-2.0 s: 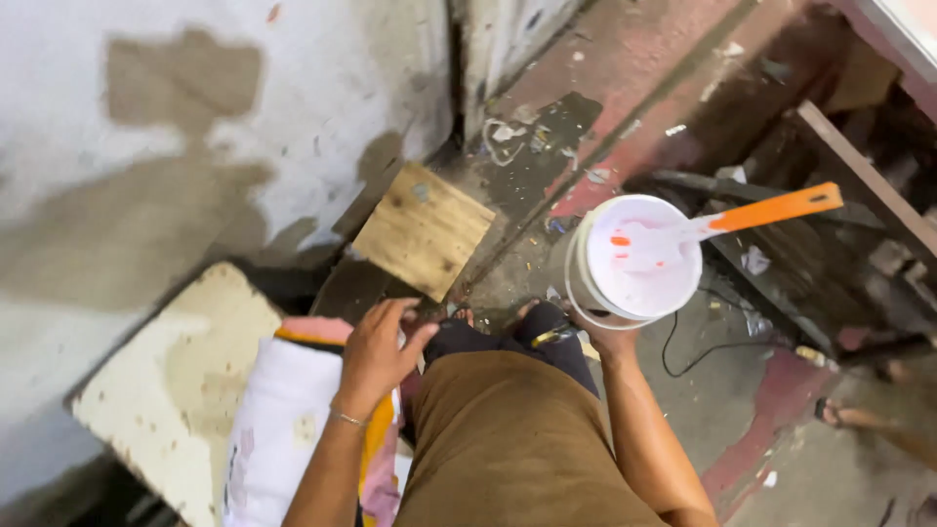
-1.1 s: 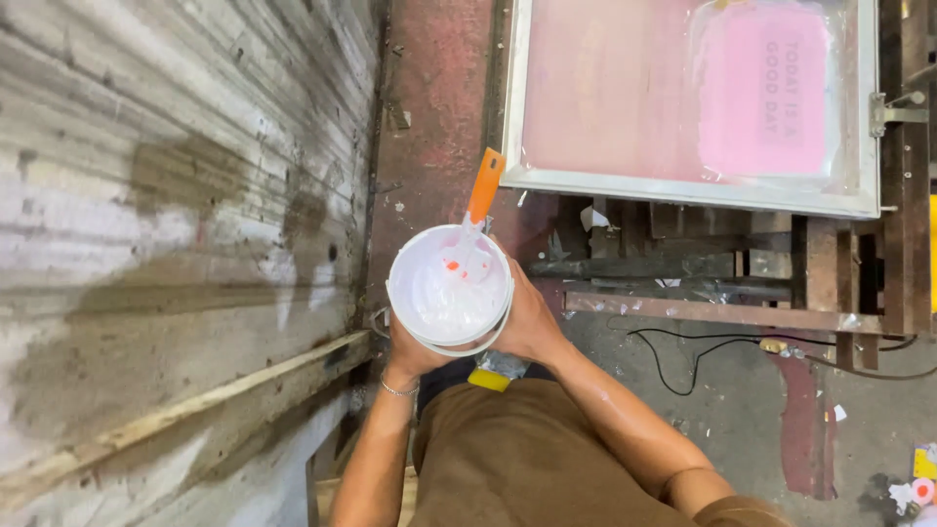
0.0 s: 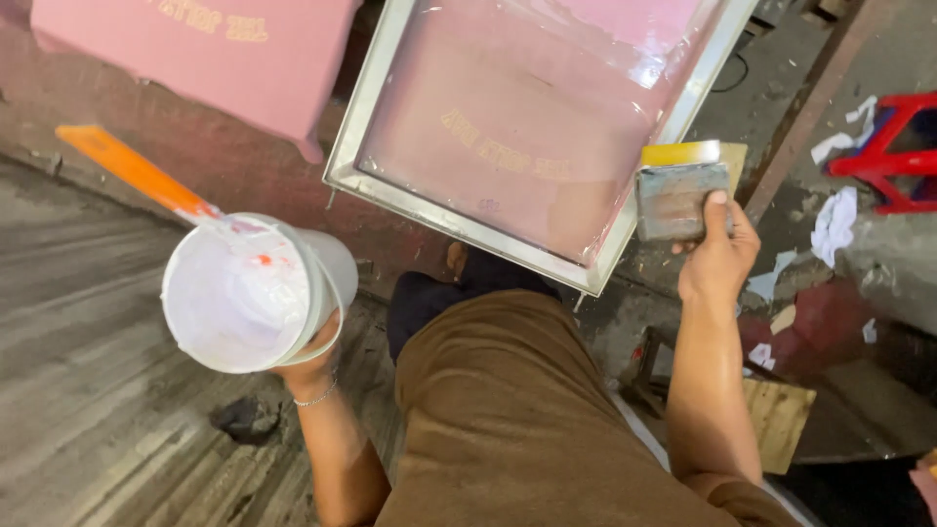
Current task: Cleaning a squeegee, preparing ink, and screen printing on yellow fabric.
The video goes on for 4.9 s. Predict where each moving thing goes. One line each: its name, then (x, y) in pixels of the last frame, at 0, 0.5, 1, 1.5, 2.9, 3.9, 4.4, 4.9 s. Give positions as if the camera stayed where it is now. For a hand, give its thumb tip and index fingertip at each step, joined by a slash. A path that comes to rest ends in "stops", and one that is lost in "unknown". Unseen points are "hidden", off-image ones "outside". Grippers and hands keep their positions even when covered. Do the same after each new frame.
white ink bucket: (256, 291) (190, 192) (248, 137) (399, 119) (443, 13) outside outside (411, 22)
orange-handled spatula: (173, 195) (116, 84) outside (468, 34) outside (548, 47) (520, 95) (555, 83)
small squeegee with yellow blade: (682, 192) (627, 260) (569, 234) stops
left hand: (348, 310)/(251, 322) (305, 233)/(199, 213) (351, 207)/(250, 138) (414, 179)/(339, 51) (438, 74)/outside (428, 48)/outside (418, 20)/outside (431, 65)/outside
right hand: (714, 196)/(702, 195) (662, 270)/(648, 279) (588, 249)/(604, 254) (612, 231)/(622, 236) outside (599, 60)/(676, 95) (586, 109)/(594, 166) (634, 101)/(626, 160)

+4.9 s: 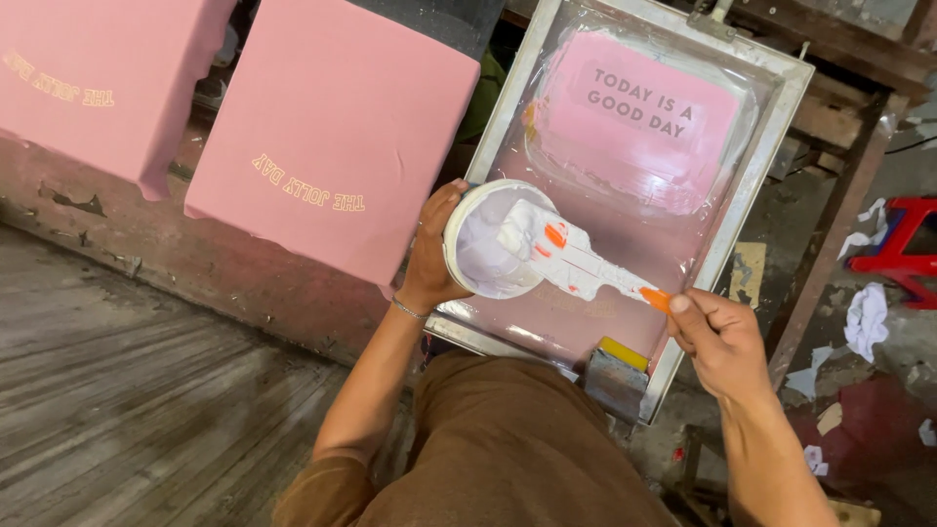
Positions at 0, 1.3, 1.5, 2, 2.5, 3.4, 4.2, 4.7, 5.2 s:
white ink bucket: (498, 239) (431, 301) (429, 301) (436, 296) (447, 282) (510, 262) (518, 239) (515, 238) (512, 205)
orange-handled spatula: (609, 274) (570, 261) (567, 268) (572, 276) (589, 293) (603, 307) (568, 315) (586, 291) (587, 315)
left hand: (510, 262)/(461, 198) (461, 336)/(389, 279) (460, 334)/(393, 277) (459, 335)/(403, 274) (464, 324)/(410, 256) (493, 287)/(475, 223) (496, 231)/(480, 217) (519, 254)/(470, 207) (520, 243)/(458, 183)
right hand: (678, 296)/(674, 340) (613, 277)/(624, 273) (605, 284)/(617, 283) (600, 307)/(614, 309) (610, 335)/(624, 336) (687, 330)/(699, 349) (633, 333)/(611, 367) (661, 331)/(642, 354) (631, 379)/(647, 372)

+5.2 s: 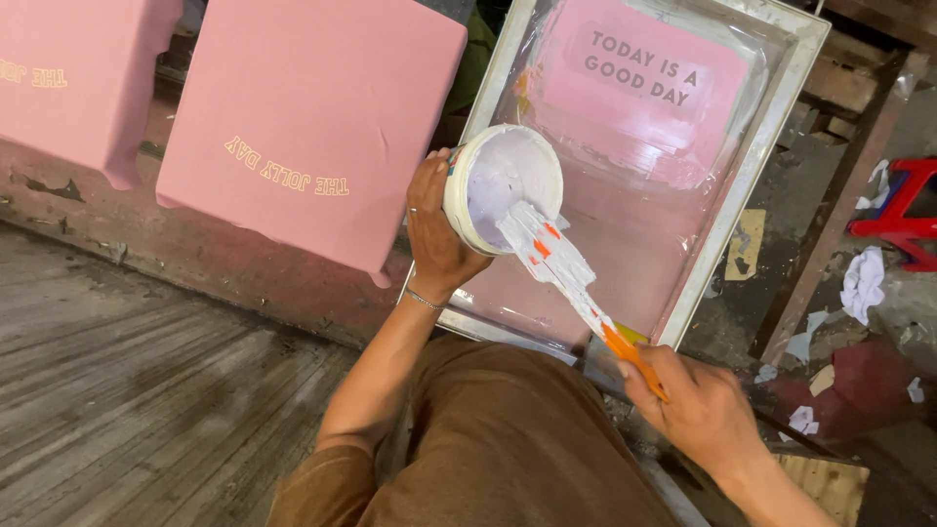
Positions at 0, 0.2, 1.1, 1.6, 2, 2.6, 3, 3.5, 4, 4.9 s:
white ink bucket: (502, 190) (499, 185) (520, 217) (491, 196) (443, 224) (455, 240) (468, 223) (527, 222) (535, 270) (698, 354)
orange-handled spatula: (584, 303) (602, 311) (632, 280) (617, 286) (577, 254) (580, 279) (616, 296) (672, 303) (583, 304) (687, 340)
left hand: (512, 231)/(443, 168) (509, 223)/(439, 163) (489, 246)/(485, 194) (498, 236)/(441, 165) (460, 245)/(389, 203) (476, 269)/(402, 218) (486, 250)/(417, 196) (524, 263)/(491, 182) (533, 310)/(497, 223) (753, 463)/(775, 395)
right hand: (629, 368)/(645, 361) (658, 379)/(669, 367) (720, 300)/(702, 335) (684, 304)/(661, 338) (628, 288)/(621, 296) (604, 327)/(622, 330) (648, 342)/(666, 346) (757, 354)/(768, 371) (683, 343)/(649, 321) (872, 515)/(843, 518)

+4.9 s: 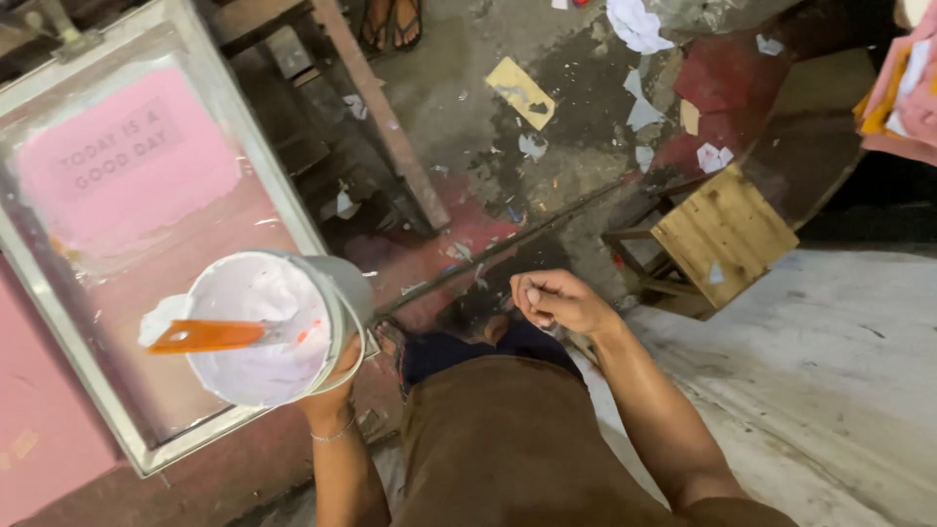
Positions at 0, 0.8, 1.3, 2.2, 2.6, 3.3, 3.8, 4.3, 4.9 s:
white ink bucket: (275, 326) outside outside outside outside outside outside outside outside
orange-handled spatula: (234, 335) outside outside outside outside outside outside outside outside
left hand: (460, 333)/(412, 274) outside outside outside outside outside outside outside outside
right hand: (525, 296)/(522, 317) (621, 117)/(616, 125) outside outside outside outside outside outside outside

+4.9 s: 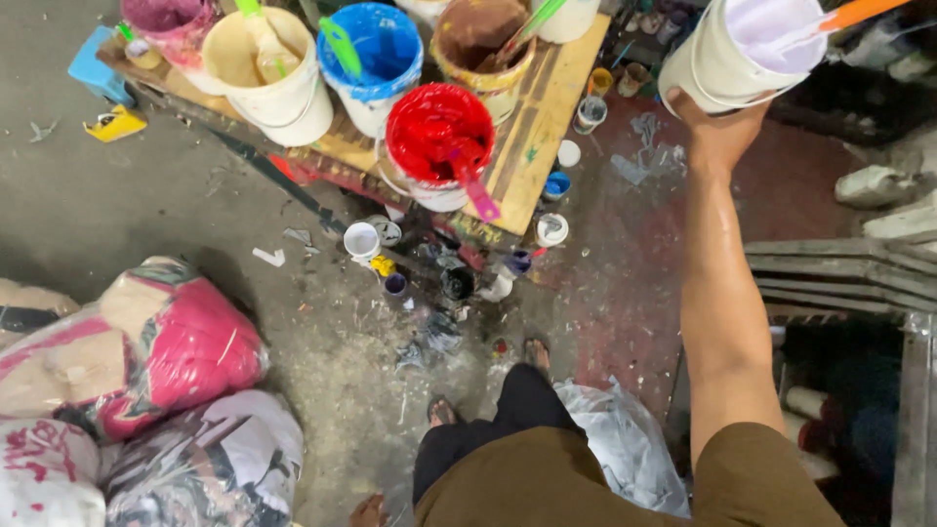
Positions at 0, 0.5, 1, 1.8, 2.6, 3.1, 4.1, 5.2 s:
white ink bucket: (744, 47) outside hidden hidden hidden hidden hidden hidden
orange-handled spatula: (834, 21) outside hidden hidden hidden hidden hidden hidden
right hand: (675, 91)/(762, 63) outside unknown

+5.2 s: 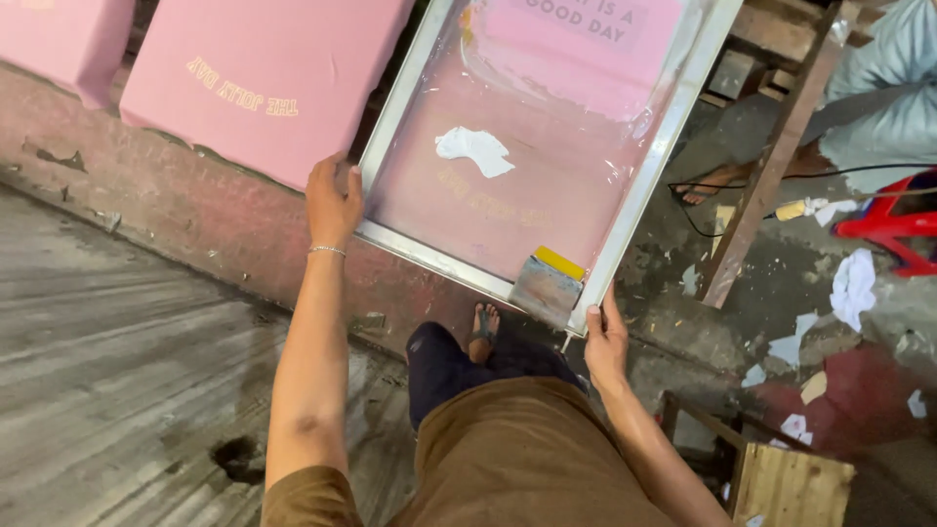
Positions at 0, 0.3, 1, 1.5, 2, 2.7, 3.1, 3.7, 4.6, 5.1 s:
small squeegee with yellow blade: (549, 285) (549, 285) (546, 204) (476, 150) (459, 157) (454, 168) (460, 173) (539, 211) (549, 213) (463, 170)
left hand: (356, 167)/(344, 156) (379, 144)/(375, 154) (395, 137)/(383, 147) stops
right hand: (596, 306)/(613, 279) (594, 302)/(614, 278) (531, 208)/(538, 185) (473, 149)/(465, 136) (455, 148)/(434, 150) (457, 156)/(441, 160) (473, 160)/(449, 168) (543, 206)/(515, 202) (557, 209)/(524, 205) (454, 159)/(453, 167)

